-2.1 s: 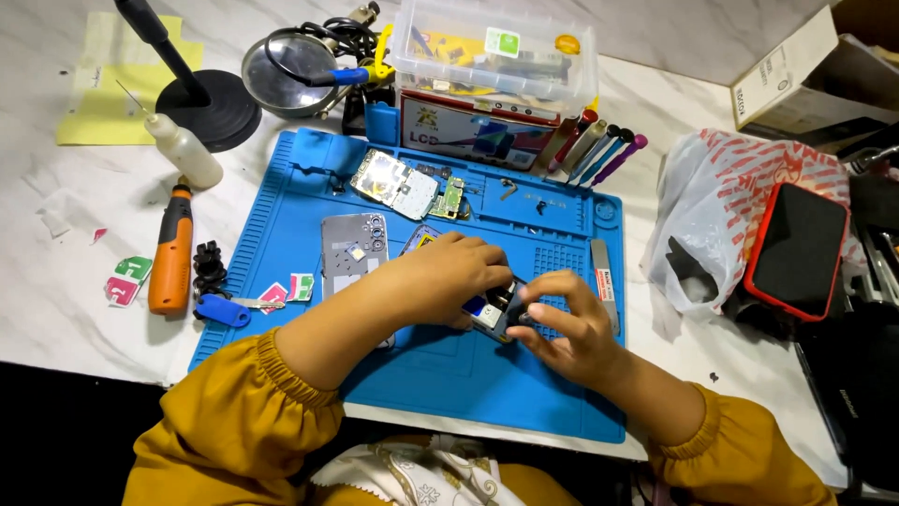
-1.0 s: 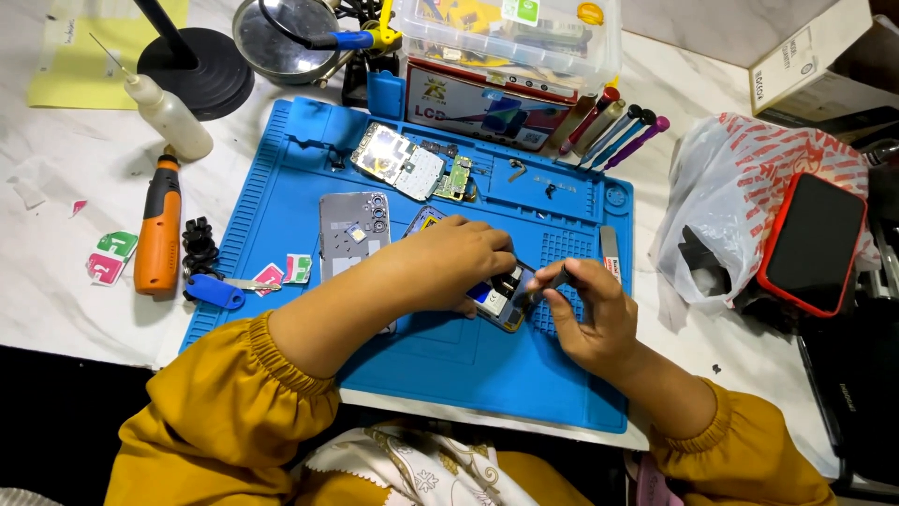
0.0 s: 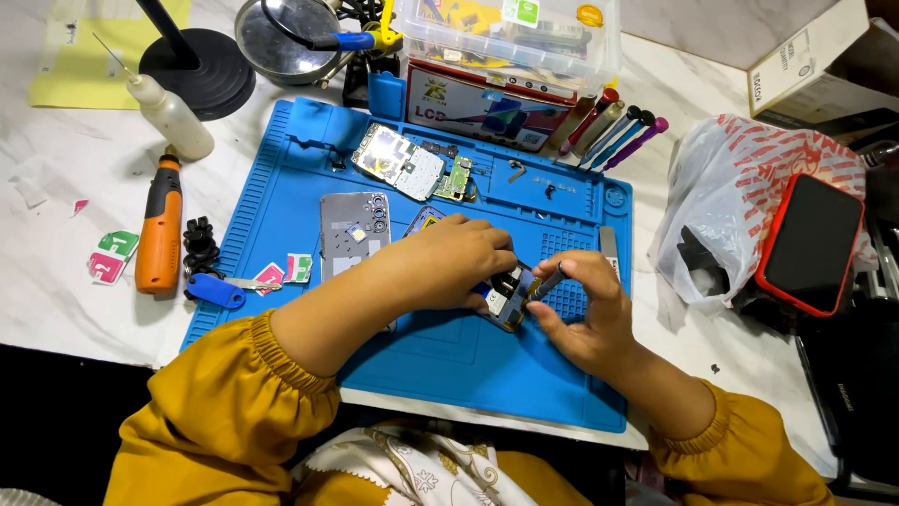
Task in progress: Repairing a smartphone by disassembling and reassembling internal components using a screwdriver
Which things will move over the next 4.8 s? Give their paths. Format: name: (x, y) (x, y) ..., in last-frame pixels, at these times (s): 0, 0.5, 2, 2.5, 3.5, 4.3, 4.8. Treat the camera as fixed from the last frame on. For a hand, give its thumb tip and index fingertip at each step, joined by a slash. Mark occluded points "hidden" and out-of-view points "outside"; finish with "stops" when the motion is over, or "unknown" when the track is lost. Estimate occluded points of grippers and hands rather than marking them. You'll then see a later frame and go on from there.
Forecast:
left hand: (483, 309)/(509, 266) (496, 289)/(507, 280) (482, 289)/(496, 273) (484, 292)/(498, 273) (524, 299)/(538, 280) (536, 308)/(550, 287) (532, 307)/(533, 297)
right hand: (543, 293)/(570, 257) (540, 299)/(581, 272) (529, 293)/(554, 272) (533, 297)/(560, 268) (540, 295)/(566, 267) (549, 300)/(557, 272) (545, 303)/(560, 276)

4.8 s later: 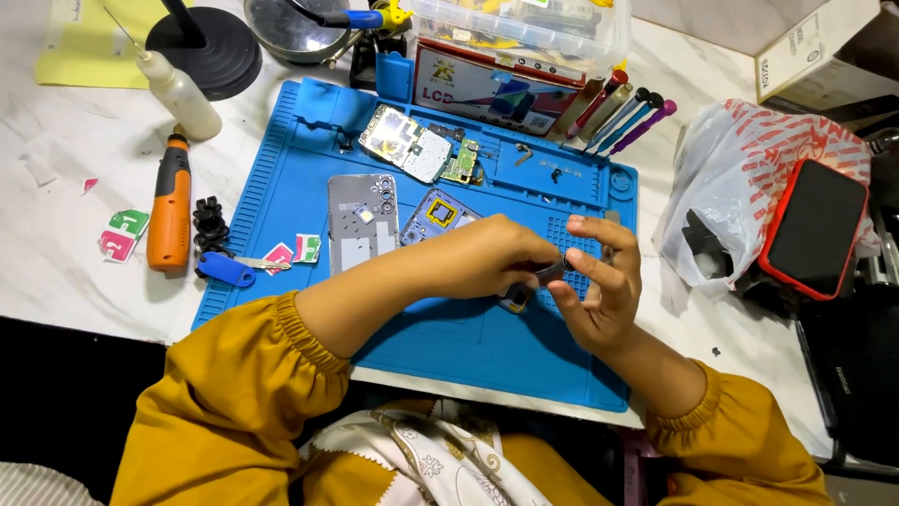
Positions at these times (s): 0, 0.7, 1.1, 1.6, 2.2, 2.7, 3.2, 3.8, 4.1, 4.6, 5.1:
gray precision screwdriver: (551, 270) (554, 265) (553, 256) (564, 252) (577, 240) (572, 235) stops
left hand: (539, 288)/(540, 278) (519, 267)/(521, 252) (503, 229)/(505, 222) (498, 263)/(500, 258) (510, 267)/(508, 258) (501, 240)/(500, 240) (394, 216)/(389, 198) (358, 188)/(357, 172) (458, 192)/(465, 183) (496, 247)/(502, 232) (497, 251)/(505, 237)
right hand: (552, 283)/(568, 256) (547, 276)/(572, 258) (543, 267)/(573, 234) (542, 265)/(595, 216) (557, 252)/(620, 209) (552, 244)/(602, 204) (546, 245)/(594, 206) (547, 246)/(600, 207) (544, 243)/(603, 204) (544, 245)/(590, 211) (540, 247)/(598, 208)

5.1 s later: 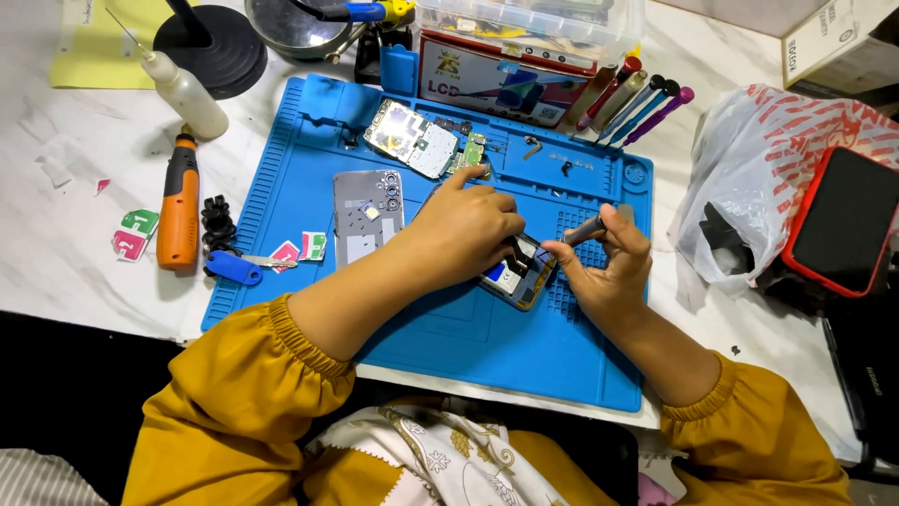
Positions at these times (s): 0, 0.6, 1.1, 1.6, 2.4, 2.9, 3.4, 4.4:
gray precision screwdriver: (580, 232) (542, 250) (568, 242) (574, 232) (579, 233) (575, 234) (577, 229) (581, 227)
right hand: (548, 244)/(609, 204) (529, 257)/(540, 227) (556, 250)/(592, 218) (561, 242)/(598, 214) (571, 239)/(605, 214) (564, 244)/(599, 216) (572, 239)/(603, 211) (569, 240)/(606, 204)

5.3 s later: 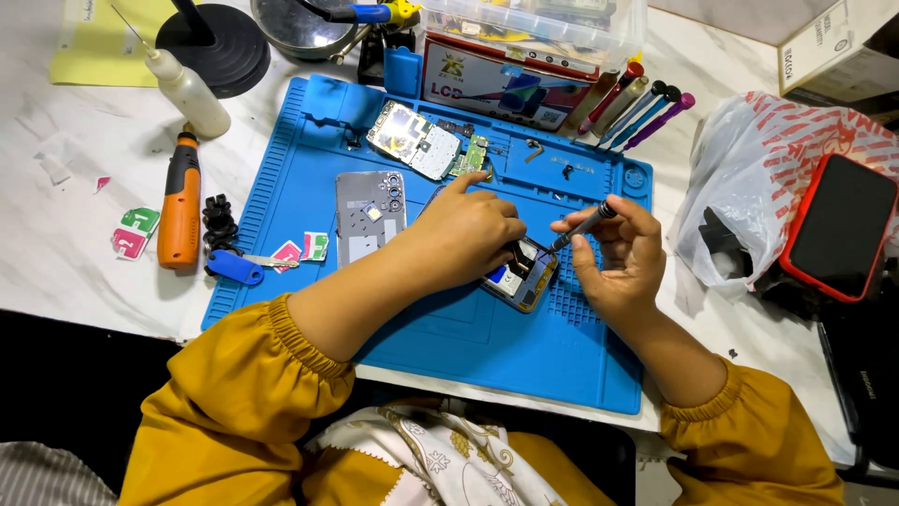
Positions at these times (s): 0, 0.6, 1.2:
gray precision screwdriver: (583, 226) (591, 210) (592, 207)
left hand: (503, 254)/(515, 239) (513, 262)/(528, 253) (522, 266)/(528, 264)
right hand: (572, 239)/(610, 199) (577, 212)/(625, 170) (581, 210)/(631, 167)

